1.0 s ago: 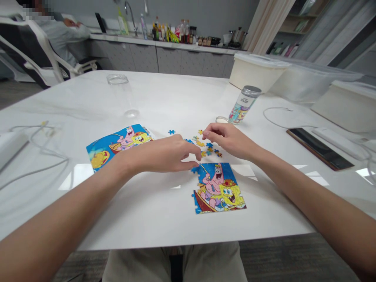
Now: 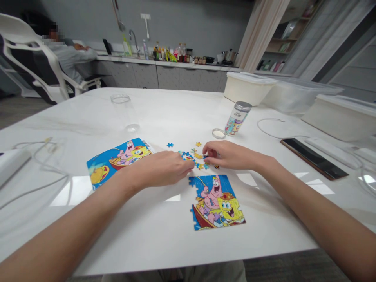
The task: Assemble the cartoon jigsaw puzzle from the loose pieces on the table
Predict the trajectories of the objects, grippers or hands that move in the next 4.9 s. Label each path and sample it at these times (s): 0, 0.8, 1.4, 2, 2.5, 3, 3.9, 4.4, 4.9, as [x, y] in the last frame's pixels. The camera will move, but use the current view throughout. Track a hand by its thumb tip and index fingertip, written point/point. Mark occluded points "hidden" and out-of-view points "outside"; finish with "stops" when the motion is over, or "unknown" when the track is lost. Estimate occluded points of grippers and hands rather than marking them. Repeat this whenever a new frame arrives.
left hand: [185, 171]/[183, 173] [179, 160]/[170, 163] [169, 157]/[162, 159] [165, 153]/[168, 155] [169, 154]/[166, 159] [168, 155]/[166, 158] [160, 155]/[160, 163] [178, 164]/[168, 163] [170, 158]/[166, 162]
right hand: [205, 161]/[205, 158] [206, 164]/[205, 158] [220, 144]/[213, 148] [224, 148]/[215, 152] [217, 153]/[207, 156] [217, 152]/[212, 156] [219, 149]/[214, 153] [226, 147]/[224, 149] [215, 165]/[216, 162]

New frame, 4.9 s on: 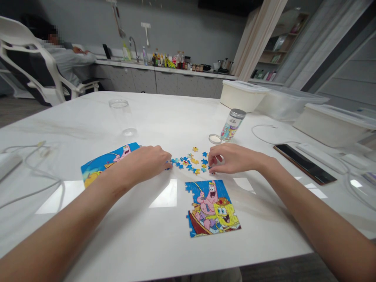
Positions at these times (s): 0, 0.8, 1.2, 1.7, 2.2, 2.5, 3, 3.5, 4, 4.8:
orange and blue puzzle piece: [211, 171] [196, 187] [189, 198] [189, 200] [190, 202] [190, 202] [190, 203] stops
left hand: [167, 163]/[163, 167] [175, 168]/[171, 171] [171, 227]/[187, 227] [165, 237]/[192, 228] [167, 237]/[191, 227] [167, 238]/[190, 228] [168, 240]/[190, 229] [171, 239]/[194, 231] [163, 158]/[159, 163] [160, 163]/[166, 167]
right hand: [211, 170]/[212, 167] [195, 185]/[192, 187] [191, 199]/[186, 203] [192, 200]/[187, 204] [193, 201]/[188, 206] [192, 201]/[187, 206] [190, 198]/[188, 200] [190, 176]/[192, 179] [213, 145]/[210, 149] [205, 155]/[206, 156]

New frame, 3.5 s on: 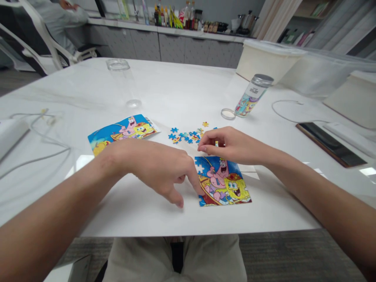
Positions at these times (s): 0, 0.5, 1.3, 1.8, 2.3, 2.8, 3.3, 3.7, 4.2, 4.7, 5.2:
blue puzzle piece: [172, 136] [172, 136] [172, 136] [172, 136] [172, 136] [170, 136] [173, 144] [173, 148] [189, 155] [198, 167] [199, 168]
left hand: [180, 206]/[203, 200] [171, 130]/[166, 136] [167, 135]/[173, 141] [150, 136]/[158, 144] [148, 136]/[153, 147] [167, 136]/[169, 141] [171, 145]/[171, 145] [169, 151]/[167, 151] [186, 154]/[185, 156] [196, 165]/[195, 167] [198, 166]/[197, 168]
right hand: [200, 149]/[201, 153] [226, 118]/[222, 124] [216, 131]/[216, 132] [220, 129]/[217, 131] [222, 127]/[220, 129] [223, 127]/[221, 129] [222, 128]/[221, 130] stops

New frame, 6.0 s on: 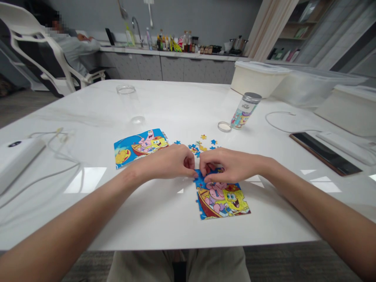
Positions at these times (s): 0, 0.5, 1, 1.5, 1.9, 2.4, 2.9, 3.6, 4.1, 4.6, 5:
left hand: [195, 177]/[189, 175] [201, 173]/[195, 172] [204, 188]/[206, 191] [227, 220]/[238, 192] [232, 222]/[240, 192] [240, 226]/[249, 192] [240, 227]/[249, 192] [190, 149]/[183, 153] [194, 152]/[187, 154] [188, 153]/[180, 153] [183, 152]/[177, 161]
right hand: [207, 181]/[208, 179] [205, 152]/[216, 163] [212, 148]/[214, 148] [212, 140]/[211, 141] [216, 132]/[215, 136] [222, 126]/[220, 132] [222, 126]/[220, 135] [214, 136]/[211, 136] [211, 142]/[207, 142] [210, 143]/[205, 140] [210, 144]/[206, 144]

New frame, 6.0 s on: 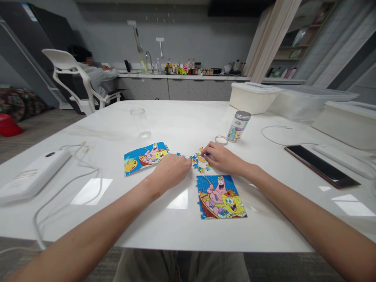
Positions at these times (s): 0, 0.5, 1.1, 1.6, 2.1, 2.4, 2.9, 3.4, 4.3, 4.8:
left hand: [180, 164]/[181, 169] [181, 164]/[182, 168] [181, 164]/[182, 168] [180, 164]/[182, 169] [181, 163]/[183, 166] [180, 162]/[173, 162] [180, 167]/[176, 166] [184, 169]/[183, 166] [190, 169]/[188, 165] [189, 169]/[189, 167]
right hand: [206, 156]/[202, 158] [207, 156]/[203, 157] [207, 156]/[203, 158] [207, 156]/[203, 158] [210, 153]/[205, 155] [221, 151]/[211, 151] [219, 151]/[213, 156] [218, 153]/[212, 158] [214, 158]/[210, 162] [205, 163]/[203, 163]

